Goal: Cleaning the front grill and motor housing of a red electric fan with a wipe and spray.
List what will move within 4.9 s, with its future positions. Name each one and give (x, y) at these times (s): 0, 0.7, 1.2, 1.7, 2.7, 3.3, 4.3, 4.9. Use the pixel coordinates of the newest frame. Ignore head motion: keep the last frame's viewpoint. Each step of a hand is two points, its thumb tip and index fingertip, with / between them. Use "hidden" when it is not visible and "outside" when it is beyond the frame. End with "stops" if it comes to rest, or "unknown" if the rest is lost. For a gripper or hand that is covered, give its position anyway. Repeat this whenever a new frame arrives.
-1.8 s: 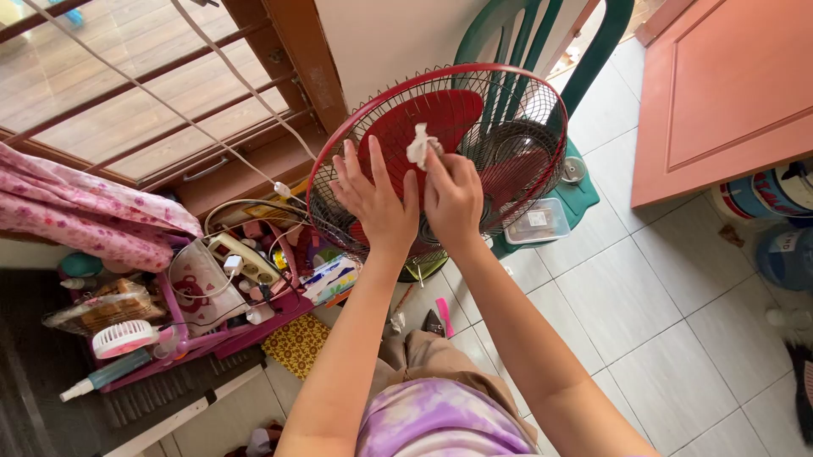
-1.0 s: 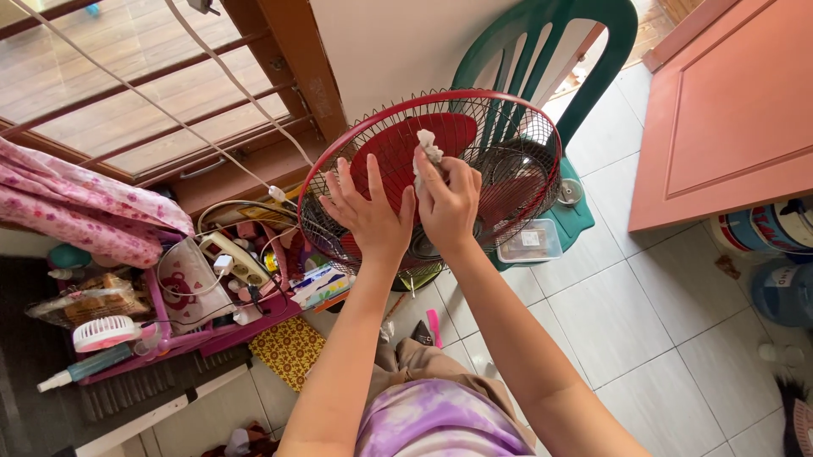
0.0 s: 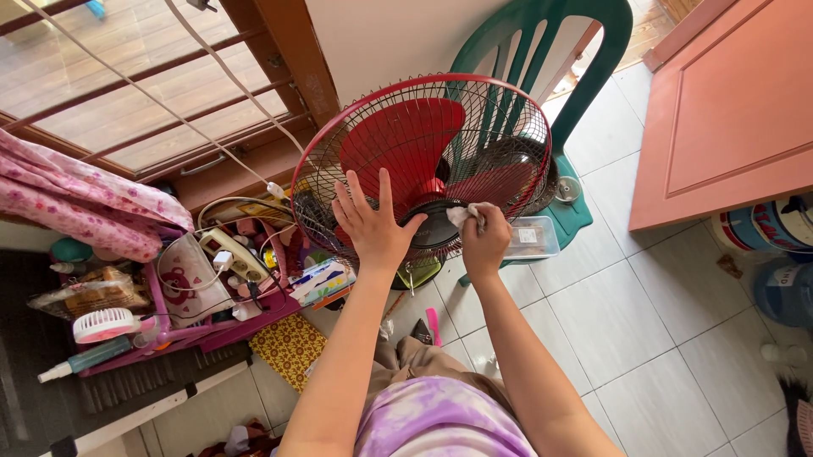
crumpled dirty wipe: (462, 216) (463, 210) (470, 184) (468, 159) (495, 235) (540, 277) (624, 347) (496, 287)
left hand: (424, 214)/(383, 170) (401, 207)/(380, 176) (403, 204)/(373, 173) (398, 201)/(371, 159) (498, 243)/(494, 218) (538, 281)/(535, 271) (600, 358)/(616, 340) (566, 329)/(581, 299)
right hand: (473, 216)/(475, 211) (472, 202)/(475, 207) (466, 182)/(479, 180) (464, 166)/(475, 143) (503, 239)/(498, 230) (546, 287)/(553, 262) (605, 359)/(652, 356) (569, 331)/(601, 315)

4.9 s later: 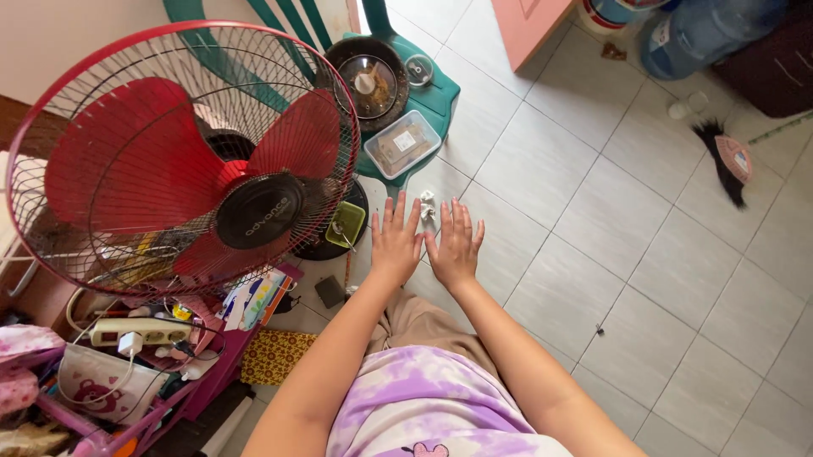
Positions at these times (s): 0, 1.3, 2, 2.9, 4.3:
clean white wipe: hidden hidden hidden (217, 298) (147, 303)
left hand: (423, 235)/(418, 199) (156, 351)/(99, 347) (192, 352)/(164, 352) (232, 320)/(217, 316) (162, 330)/(126, 326)
right hand: (427, 233)/(445, 203) (146, 362)/(117, 339) (179, 349)/(158, 328) (237, 307)/(234, 297) (162, 312)/(155, 293)

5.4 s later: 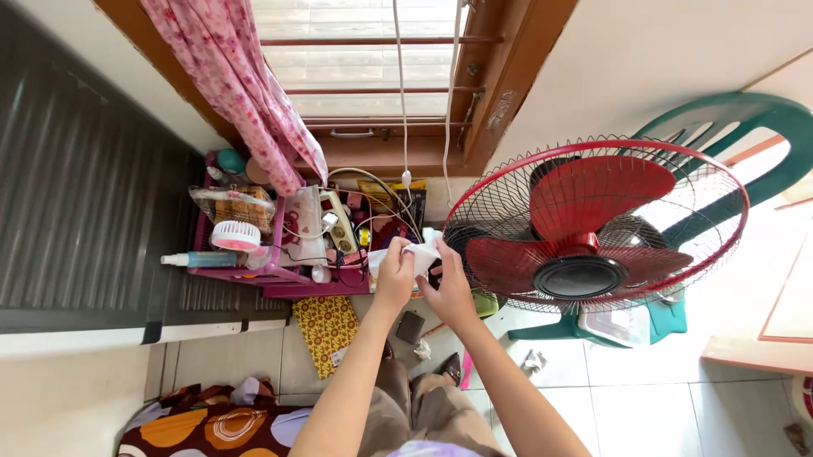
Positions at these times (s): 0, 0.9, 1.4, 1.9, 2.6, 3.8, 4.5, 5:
clean white wipe: (417, 256) (511, 288) (604, 232) (614, 201) (663, 202) (701, 196) (723, 218) (665, 166)
red electric fan: (594, 226) (594, 226) (560, 225) (559, 221) (557, 232) (553, 238) (544, 233) (550, 229)
left hand: (408, 251)/(410, 250) (506, 267)/(500, 253) (585, 230)/(576, 179) (597, 228)/(589, 172) (609, 212)/(582, 154) (620, 227)/(612, 153) (614, 219)/(620, 145) (612, 217)/(612, 146)
right hand: (419, 277)/(440, 235) (523, 280)/(531, 284) (624, 246)/(636, 235) (617, 220)/(641, 192) (677, 204)/(702, 184) (721, 196)/(730, 173) (744, 217)/(755, 198) (668, 206)/(674, 170)

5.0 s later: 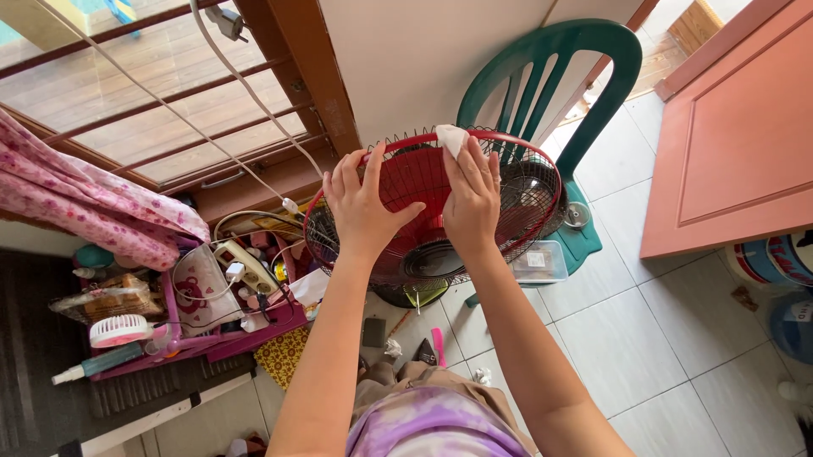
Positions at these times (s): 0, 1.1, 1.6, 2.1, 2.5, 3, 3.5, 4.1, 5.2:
clean white wipe: (452, 138) (432, 159) (439, 182) (439, 217) (438, 242) (471, 203) (477, 232) (444, 203) (405, 134)
left hand: (421, 205)/(381, 144) (421, 214)/(384, 156) (422, 223)/(381, 155) (417, 223)/(378, 159) (417, 224)/(376, 161) (419, 230)/(376, 166) (418, 232)/(371, 168) (412, 239)/(357, 179) (394, 236)/(354, 187)
right hand: (461, 178)/(448, 146) (437, 200)/(426, 167) (440, 214)/(432, 190) (446, 246)/(434, 218) (451, 270)/(437, 248) (470, 236)/(466, 203) (475, 259)/(472, 228) (447, 235)/(441, 204) (401, 176)/(396, 146)

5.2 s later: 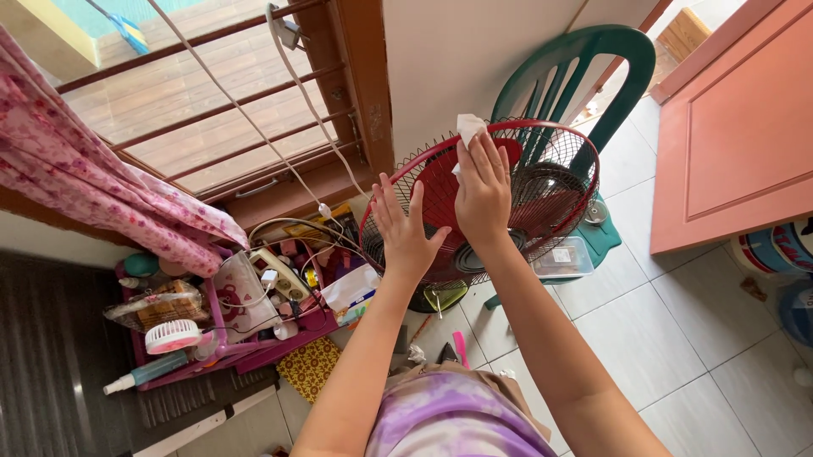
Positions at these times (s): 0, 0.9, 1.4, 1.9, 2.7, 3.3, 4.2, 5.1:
clean white wipe: (469, 131) (402, 163) (449, 145) (380, 190) (379, 177) (365, 206) (453, 157) (413, 188)
left hand: (450, 230)/(417, 182) (437, 217)/(409, 183) (445, 231)/(368, 197) (420, 228)/(359, 195) (410, 239)/(347, 208) (386, 237)/(355, 208) (411, 236)/(374, 201) (430, 224)/(406, 188)
right hand: (463, 170)/(461, 142) (409, 182)/(402, 157) (458, 170)/(449, 137) (383, 211)/(375, 194) (391, 200)/(382, 178) (369, 231)/(361, 215) (465, 160)/(461, 134) (430, 210)/(414, 192)

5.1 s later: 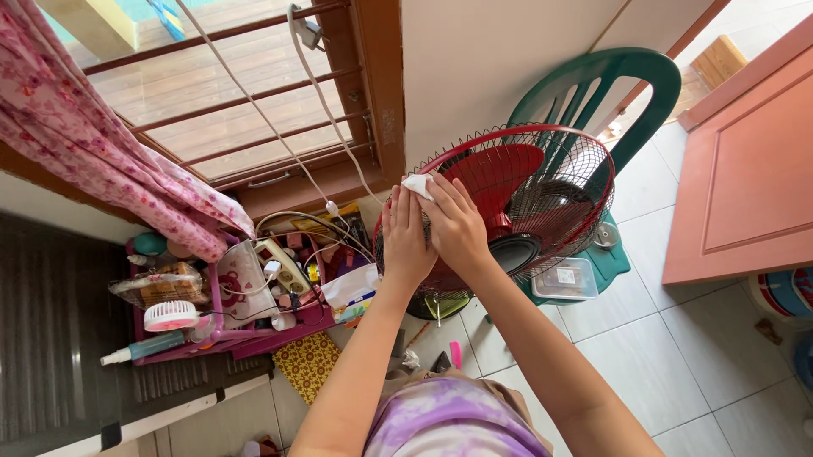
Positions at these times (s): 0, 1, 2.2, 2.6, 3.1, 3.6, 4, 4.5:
clean white wipe: (418, 185) (477, 165) (496, 226) (493, 167) (499, 219) (492, 191) (487, 228) (485, 215)
left hand: (433, 223)/(412, 185) (464, 214)/(443, 179) (460, 211)/(448, 176) (459, 215)/(446, 181) (459, 214)/(449, 177) (461, 218)/(451, 184) (455, 213)/(443, 177) (456, 222)/(445, 181)
right hand: (433, 209)/(418, 189) (483, 186)/(482, 166) (510, 228)/(512, 227) (490, 181)/(504, 152) (502, 224)/(505, 215) (500, 203)/(503, 183) (498, 230)/(498, 214) (494, 217)/(499, 210)

